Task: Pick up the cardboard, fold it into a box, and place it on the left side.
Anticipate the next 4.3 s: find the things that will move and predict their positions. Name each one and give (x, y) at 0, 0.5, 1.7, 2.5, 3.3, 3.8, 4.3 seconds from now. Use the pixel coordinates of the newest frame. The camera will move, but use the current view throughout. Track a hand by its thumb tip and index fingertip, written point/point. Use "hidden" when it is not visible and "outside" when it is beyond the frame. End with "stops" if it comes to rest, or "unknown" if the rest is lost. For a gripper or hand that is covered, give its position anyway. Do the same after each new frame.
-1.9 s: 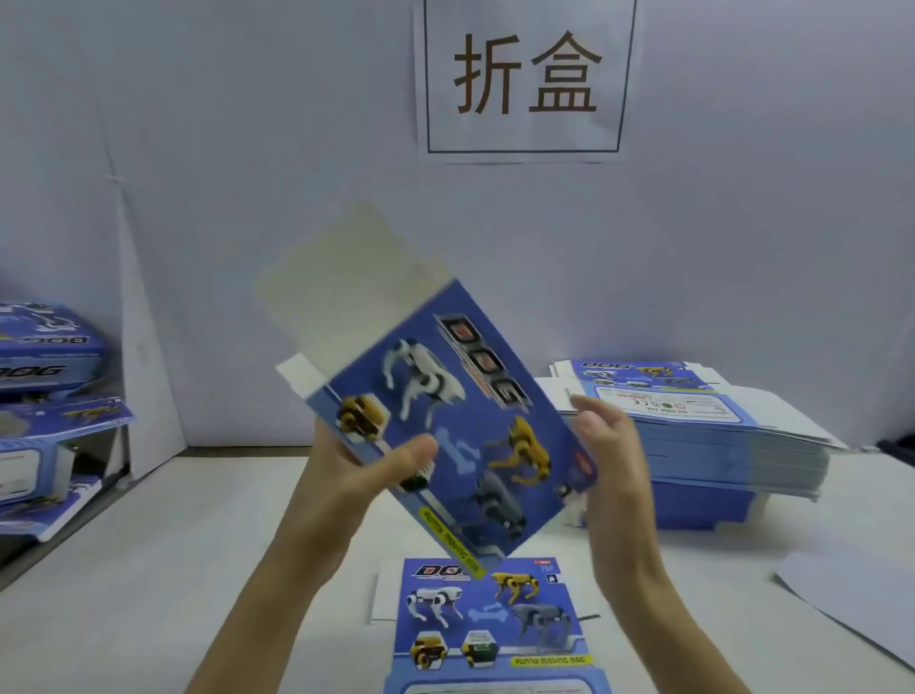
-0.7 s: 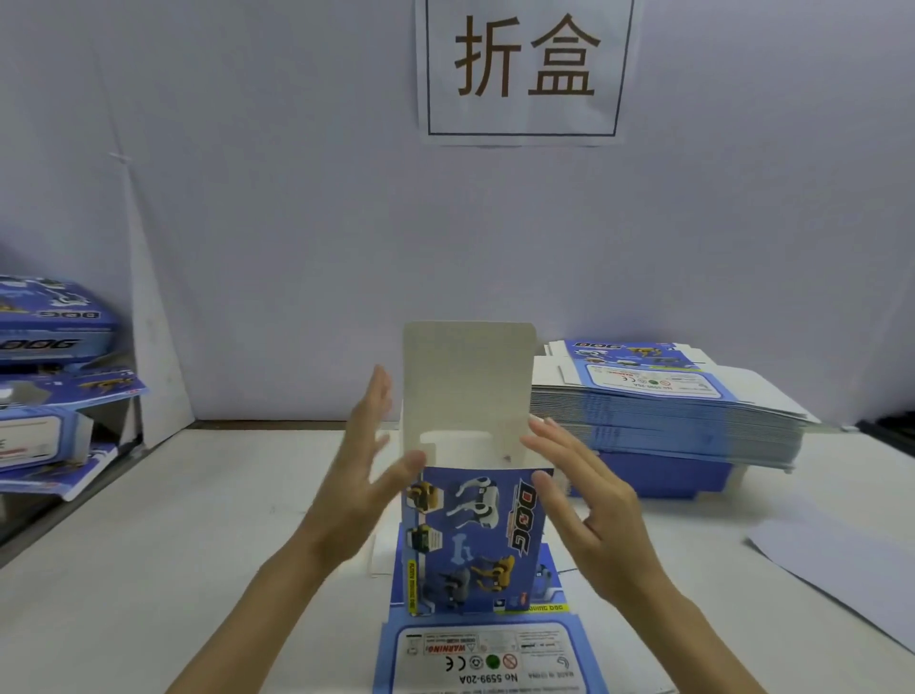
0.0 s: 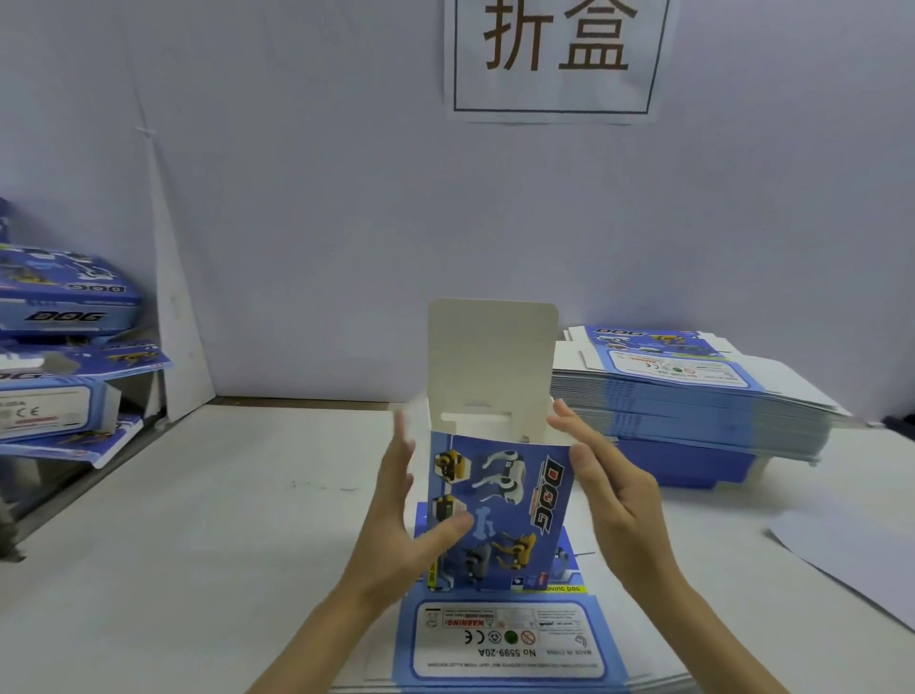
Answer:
blue robot dog cardboard box: (495, 501) (493, 485) (488, 483) (493, 307) (485, 308) (504, 303) (499, 295)
left hand: (474, 508)/(407, 414) (476, 546)/(447, 474) (477, 542)/(445, 470) (459, 365)/(476, 367) (435, 349)/(456, 378) (465, 350)/(466, 362) (446, 354)/(456, 370)
right hand: (570, 444)/(550, 418) (506, 307)/(507, 324) (494, 307)/(484, 321) (527, 363)/(538, 299) (519, 379)/(554, 296) (519, 373)/(553, 294) (526, 394)/(570, 290)

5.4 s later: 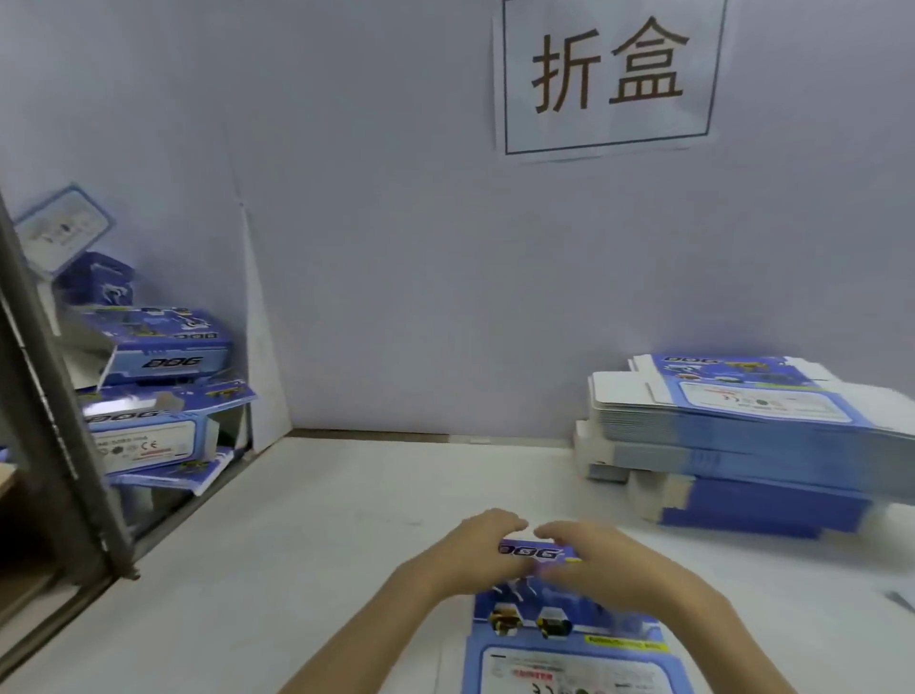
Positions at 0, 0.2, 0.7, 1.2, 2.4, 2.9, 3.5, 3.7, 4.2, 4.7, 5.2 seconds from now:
blue robot dog cardboard box: (569, 627) (575, 628) (517, 453) (605, 417) (544, 366) (551, 373) (519, 417) (522, 403) (586, 378) (588, 358) (524, 353)
left hand: (538, 558)/(530, 521) (570, 588)/(546, 549) (446, 384)/(436, 389) (568, 515)/(536, 380) (528, 440)/(538, 450) (504, 400)/(544, 381) (445, 418)/(454, 433) (506, 411)/(515, 398) unknown
right hand: (535, 565)/(526, 528) (581, 599)/(580, 585) (631, 415)/(667, 343) (702, 392)/(723, 356) (581, 442)/(622, 363) (604, 437)/(600, 364) (537, 514)/(540, 405) (554, 488)/(538, 399) (572, 466)/(601, 375) (630, 418)/(654, 355) (601, 466)/(573, 375)

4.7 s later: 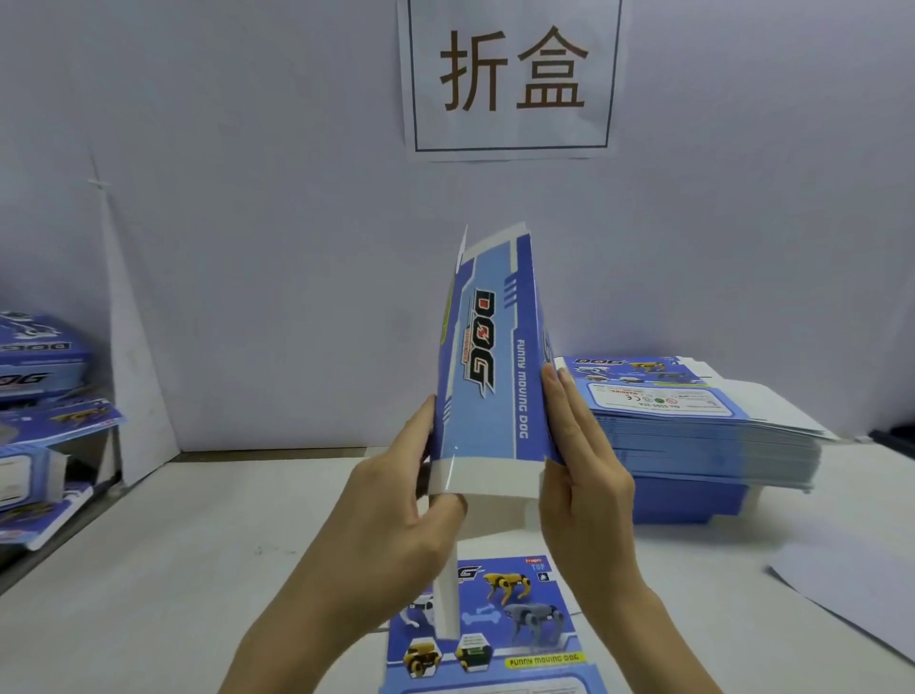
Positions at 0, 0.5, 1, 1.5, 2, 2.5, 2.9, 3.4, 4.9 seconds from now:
blue robot dog cardboard box: (493, 365) (429, 361) (475, 446) (478, 495) (469, 460) (487, 443) (479, 438) (465, 432) (498, 449)
left hand: (490, 471)/(471, 392) (436, 452)/(397, 411) (477, 508)/(469, 423) (473, 562)/(480, 473) (419, 450)/(393, 417) (420, 467)/(417, 443) (407, 454)/(404, 438) (473, 500)/(414, 401) (494, 555)/(462, 434)
right hand: (536, 426)/(557, 360) (510, 477)/(479, 383) (520, 453)/(521, 384) (509, 440)/(521, 376) (514, 450)/(523, 471) (544, 440)/(538, 440) (520, 455)/(530, 463) (497, 462)/(493, 435) (603, 417)/(592, 370)

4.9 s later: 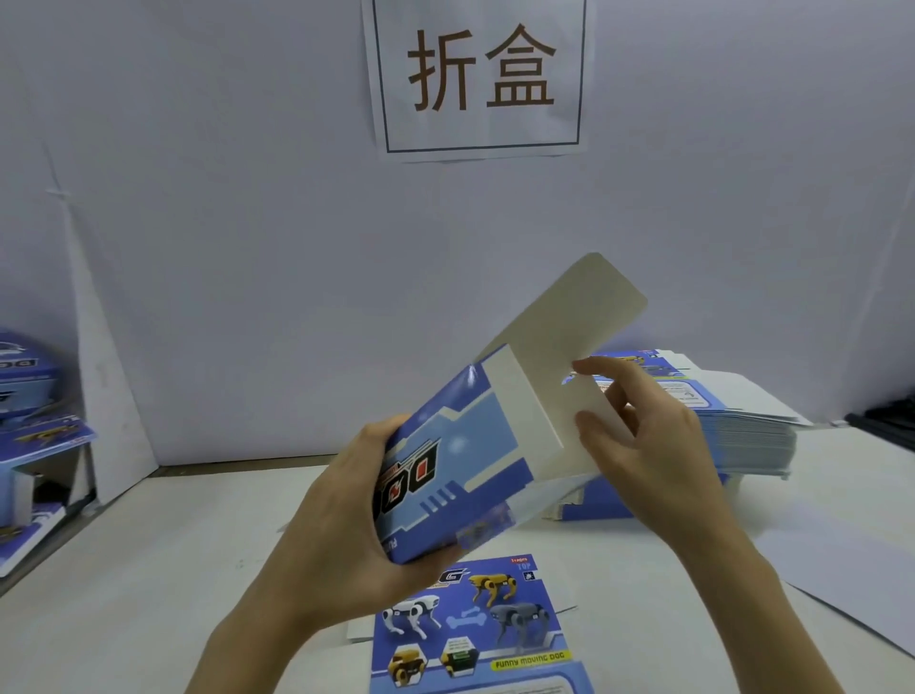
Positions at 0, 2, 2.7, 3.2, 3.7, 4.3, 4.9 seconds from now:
blue robot dog cardboard box: (472, 451) (472, 470) (448, 488) (473, 431) (461, 437) (429, 451) (440, 471)
left hand: (468, 560)/(434, 438) (424, 447)/(447, 442) (360, 435)/(367, 443) (479, 545)/(339, 355) (499, 543)/(340, 354) (475, 561)/(368, 349) (534, 555)/(416, 342)
right hand: (578, 414)/(564, 368) (548, 414)/(558, 470) (525, 462)/(525, 493) (521, 450)/(522, 431) (524, 436)/(520, 449) (551, 386)/(544, 375) (489, 478)/(467, 482)

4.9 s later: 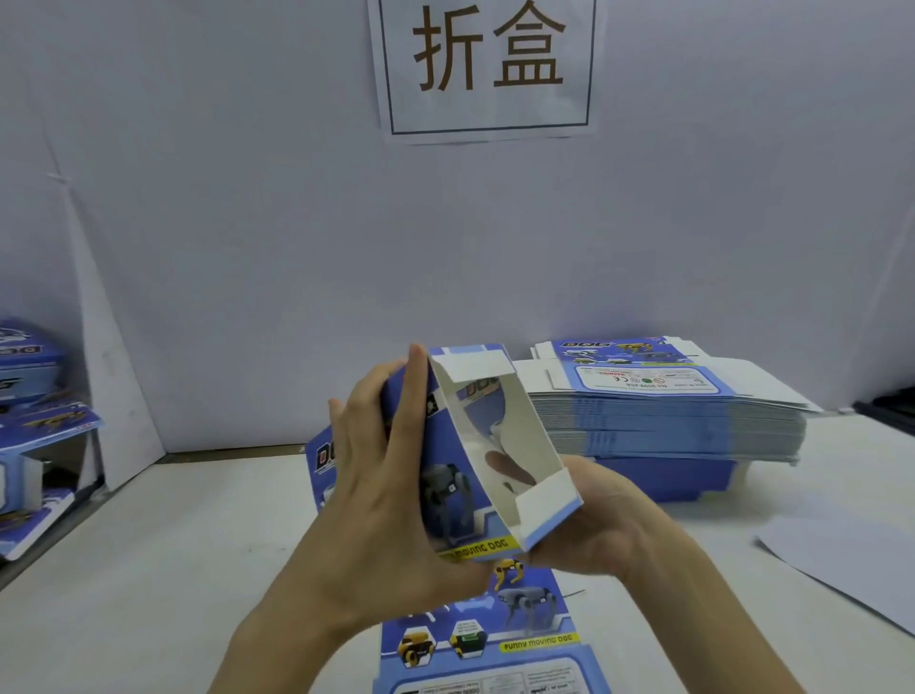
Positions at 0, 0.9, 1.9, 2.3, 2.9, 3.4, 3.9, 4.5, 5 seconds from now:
blue robot dog cardboard box: (450, 455) (411, 444) (392, 460) (385, 460) (371, 458) (362, 457) (378, 452) (382, 457) (448, 373)
left hand: (547, 538)/(427, 324) (477, 547)/(414, 338) (504, 545)/(421, 356) unknown
right hand: (498, 463)/(476, 466) (634, 343)/(601, 309) (501, 409)/(466, 349) unknown

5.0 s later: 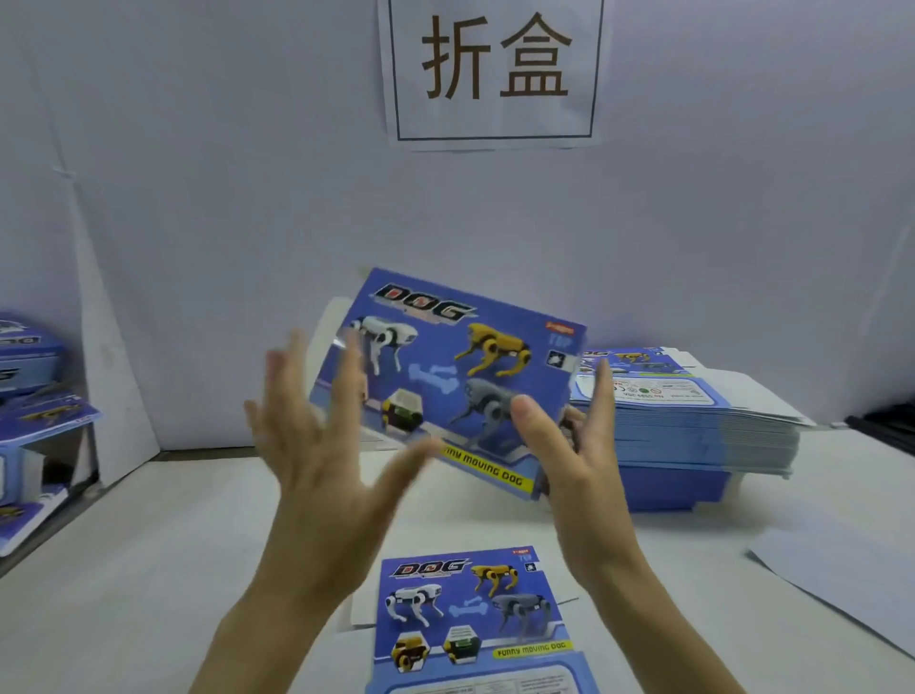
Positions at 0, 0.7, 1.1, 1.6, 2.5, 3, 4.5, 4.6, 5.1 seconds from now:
blue robot dog cardboard box: (450, 379) (432, 424) (414, 446) (473, 542) (460, 543) (455, 547) (466, 569) stops
left hand: (448, 437)/(353, 316) (358, 397)/(406, 400) (382, 442)/(395, 405) (449, 573)/(424, 456) (408, 477)/(380, 380) (401, 530)/(365, 450) (447, 609)/(420, 525) (445, 607)/(420, 522) (451, 623)/(420, 529)
right hand: (511, 409)/(591, 334) (551, 389)/(507, 401) (511, 438)/(485, 398) (532, 417)/(495, 414) (534, 467)/(520, 440) (523, 500)/(511, 455) (458, 391)/(448, 371) (454, 391)/(445, 365) (459, 406)/(433, 367)

